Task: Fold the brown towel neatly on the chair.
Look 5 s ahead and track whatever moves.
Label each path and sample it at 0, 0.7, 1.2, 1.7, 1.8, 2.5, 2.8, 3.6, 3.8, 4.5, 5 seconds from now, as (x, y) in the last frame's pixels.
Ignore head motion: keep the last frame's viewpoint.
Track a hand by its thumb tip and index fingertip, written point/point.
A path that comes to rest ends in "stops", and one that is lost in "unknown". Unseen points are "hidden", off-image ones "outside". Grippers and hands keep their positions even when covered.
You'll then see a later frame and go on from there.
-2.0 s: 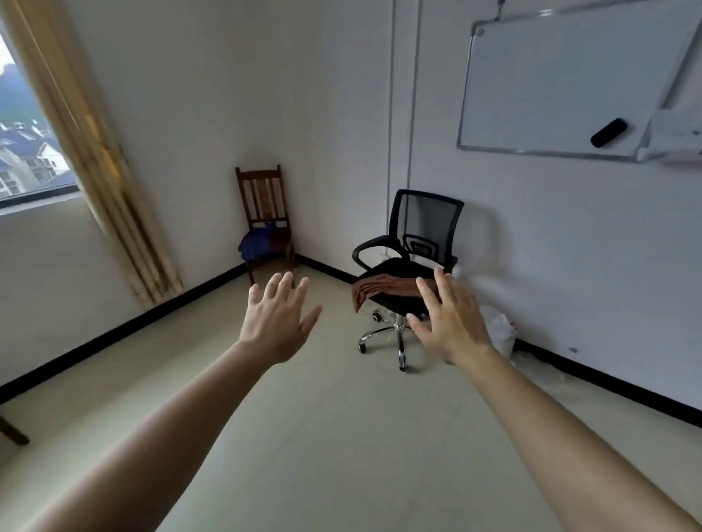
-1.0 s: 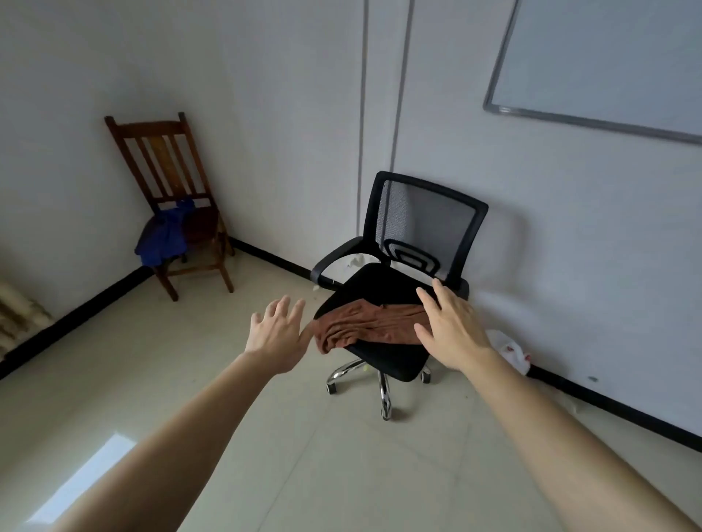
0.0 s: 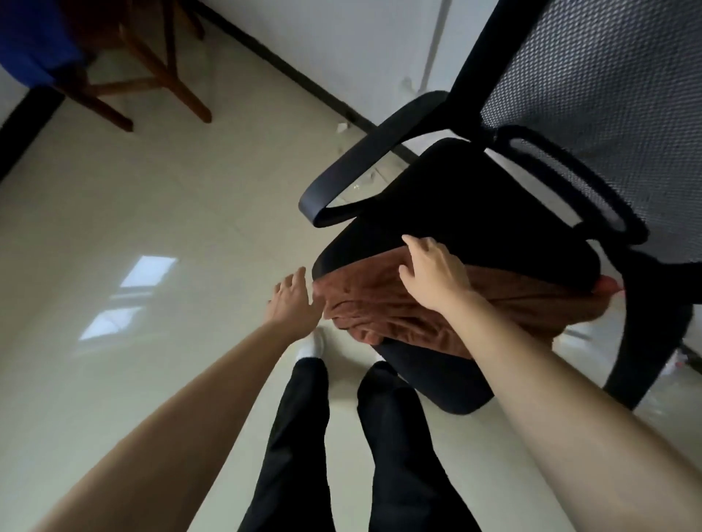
brown towel: (439, 307) (407, 298) (395, 298) (386, 303) (392, 297) (414, 300) (411, 308) (433, 311) (452, 310) (422, 491) outside
left hand: (320, 292)/(300, 266) (303, 286)/(298, 280) (287, 255)/(281, 244) (278, 223)/(277, 213) (305, 239)/(308, 225) (336, 294)/(364, 265) (364, 311)/(355, 289) (363, 283)/(365, 273) (391, 238)/(393, 227) (198, 504)/(162, 277) unknown
right hand: (402, 263)/(408, 234) (402, 261)/(407, 251) (463, 281)/(452, 248) (439, 334)/(450, 296) (446, 329)/(460, 297) (458, 339)/(465, 332) (436, 322)/(455, 303) (471, 298)/(478, 280) (556, 316)/(559, 297) unknown

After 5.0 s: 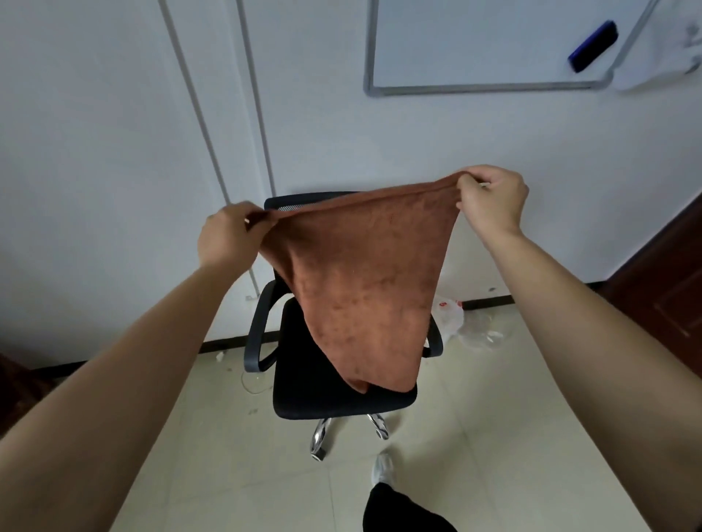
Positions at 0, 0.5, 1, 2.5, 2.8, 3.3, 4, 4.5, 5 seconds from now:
brown towel: (364, 280) (351, 227) (354, 237) (350, 341) (344, 341) (342, 348) stops
left hand: (272, 217)/(266, 216) (276, 142)/(270, 133) (257, 201)/(262, 196) (295, 345)/(294, 341) (295, 319)/(295, 319) (293, 309)/(292, 314) (302, 311)/(298, 314) (294, 305)/(290, 307) (301, 314)/(296, 310)
right hand: (467, 179)/(451, 168) (449, 150)/(436, 139) (464, 201)/(450, 197) (400, 330)/(396, 333) (391, 310)/(388, 313) (382, 305)/(383, 306) (372, 306)/(377, 308) (370, 296)/(374, 293) (369, 308)/(372, 304)

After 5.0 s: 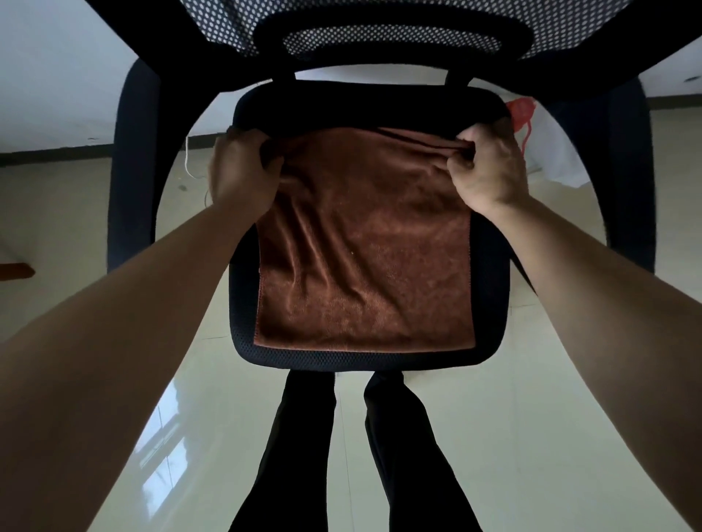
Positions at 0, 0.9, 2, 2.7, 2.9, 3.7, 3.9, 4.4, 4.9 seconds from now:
brown towel: (365, 241) (582, 262) (372, 342) (367, 270) (370, 271) (374, 271) (372, 272) (377, 272) (351, 285)
left hand: (275, 157)/(264, 141) outside (281, 396)/(279, 398) (265, 226)/(260, 223) (267, 225)/(242, 220) (353, 307)/(329, 252) (346, 307)/(324, 252) (389, 330)/(371, 225) (283, 283)/(258, 265)
right hand: (454, 155)/(461, 139) outside (486, 381)/(484, 375) (463, 213)/(465, 209) (464, 214)/(478, 217) (466, 259)/(484, 269) (463, 264)/(485, 269) (462, 266)/(473, 271) (408, 275)/(418, 246)

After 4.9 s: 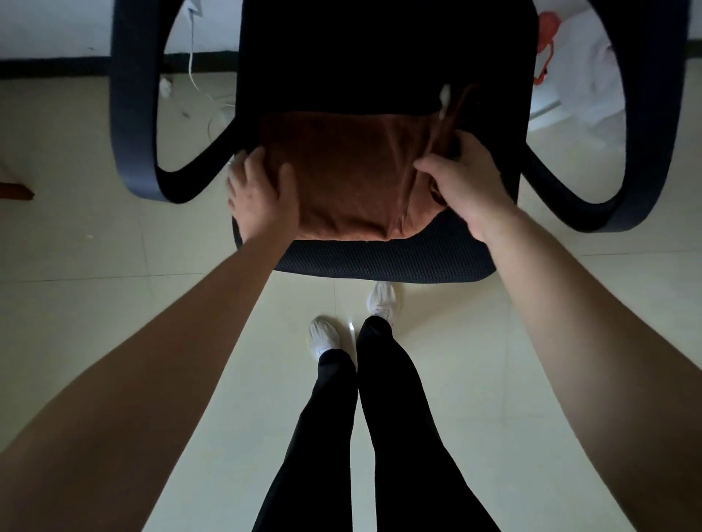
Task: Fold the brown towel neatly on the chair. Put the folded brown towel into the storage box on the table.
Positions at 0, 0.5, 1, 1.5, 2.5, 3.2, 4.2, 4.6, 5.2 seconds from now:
brown towel: (356, 176) (316, 169) (316, 176) (325, 178) hidden outside outside outside outside
left hand: (287, 169)/(263, 154) (215, 178)/(243, 188) (242, 153)/(276, 177) (278, 167)/(280, 170) unknown
right hand: (416, 159)/(427, 137) (271, 210)/(271, 195) (370, 166)/(363, 169) (378, 175)/(370, 169) unknown

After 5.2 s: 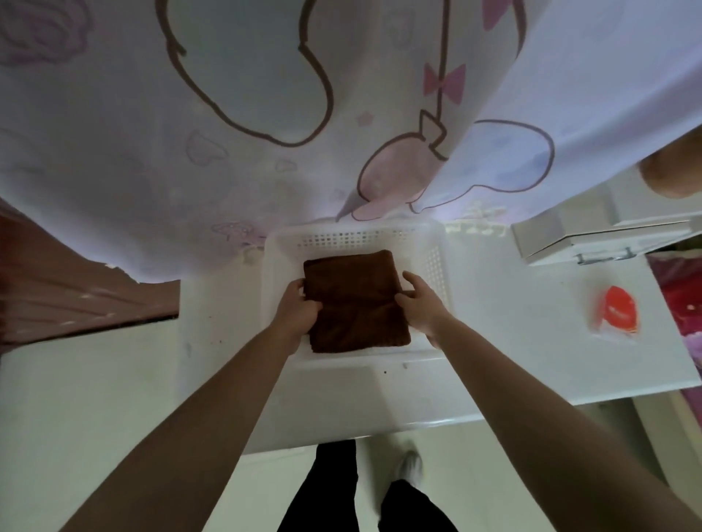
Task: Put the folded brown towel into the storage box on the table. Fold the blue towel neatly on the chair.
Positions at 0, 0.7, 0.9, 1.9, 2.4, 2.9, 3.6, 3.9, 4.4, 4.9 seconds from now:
left hand: (321, 305)/(310, 279) (345, 322)/(345, 268) (327, 337)/(327, 265) (467, 304)/(464, 231) unknown
right hand: (399, 297)/(403, 272) (380, 323)/(372, 264) (374, 341)/(367, 267) (566, 370)/(630, 306) unknown

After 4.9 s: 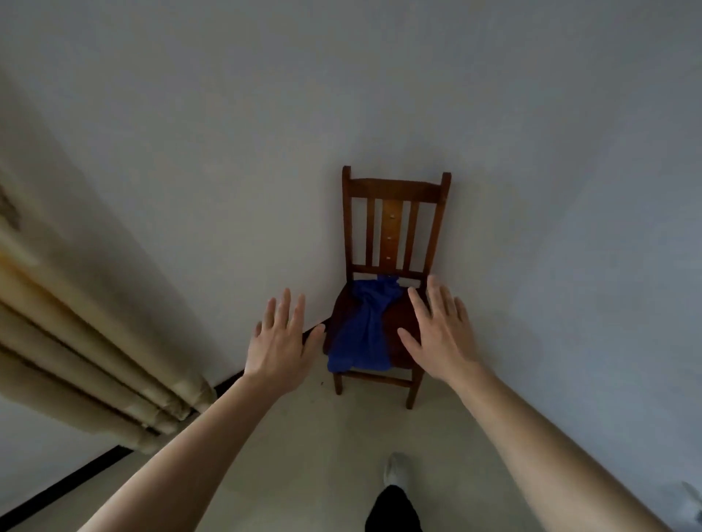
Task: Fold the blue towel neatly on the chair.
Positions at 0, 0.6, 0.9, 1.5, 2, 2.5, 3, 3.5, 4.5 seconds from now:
blue towel: (364, 326) (364, 326) (364, 326) (364, 326) (367, 311) (372, 293) (383, 254) (382, 226) (384, 198)
left hand: (321, 324)/(298, 292) (348, 297)/(337, 289) (352, 350)/(347, 333) (338, 361)/(343, 347) (337, 340)/(346, 334) (346, 295)/(344, 294) (324, 218)/(320, 215) (326, 155)/(325, 146) (330, 141)/(333, 143)
right hand: (400, 328)/(416, 285) (382, 313)/(386, 292) (371, 360)/(378, 340) (383, 366)/(378, 353) (392, 342)/(388, 337) (398, 290)/(394, 292) (440, 216)/(443, 213) (447, 165)/(449, 143) (456, 155)/(445, 156)

